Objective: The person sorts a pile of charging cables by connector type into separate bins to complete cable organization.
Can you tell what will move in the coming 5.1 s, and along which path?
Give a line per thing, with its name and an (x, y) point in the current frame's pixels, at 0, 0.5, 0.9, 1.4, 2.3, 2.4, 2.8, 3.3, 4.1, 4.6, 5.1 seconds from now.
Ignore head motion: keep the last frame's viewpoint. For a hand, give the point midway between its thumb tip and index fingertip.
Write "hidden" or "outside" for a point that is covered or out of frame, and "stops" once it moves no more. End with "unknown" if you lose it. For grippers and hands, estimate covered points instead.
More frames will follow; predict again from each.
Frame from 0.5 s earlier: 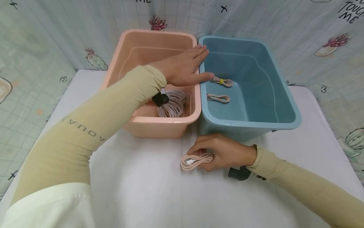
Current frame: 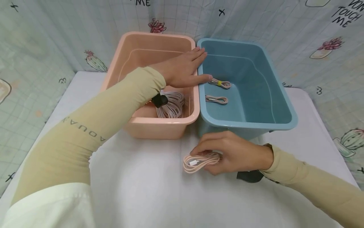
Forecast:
coiled pink charging cable: (201, 162) (215, 153) (225, 138) (233, 109) (232, 72) (232, 70) (228, 68) (224, 69) (225, 70) (226, 70) (215, 111)
right hand: (198, 163) (210, 156) (221, 141) (233, 112) (230, 75) (230, 73) (227, 70) (223, 71) (225, 71) (226, 72) unknown

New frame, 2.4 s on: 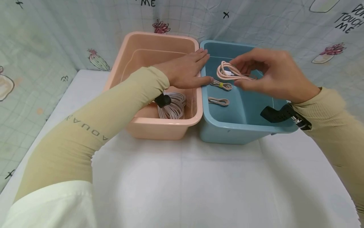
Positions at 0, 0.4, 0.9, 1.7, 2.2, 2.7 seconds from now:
coiled pink charging cable: (234, 72) (230, 70) (227, 71) (227, 71) (229, 71) (216, 113)
right hand: (234, 75) (231, 72) (227, 73) (228, 73) (230, 74) unknown

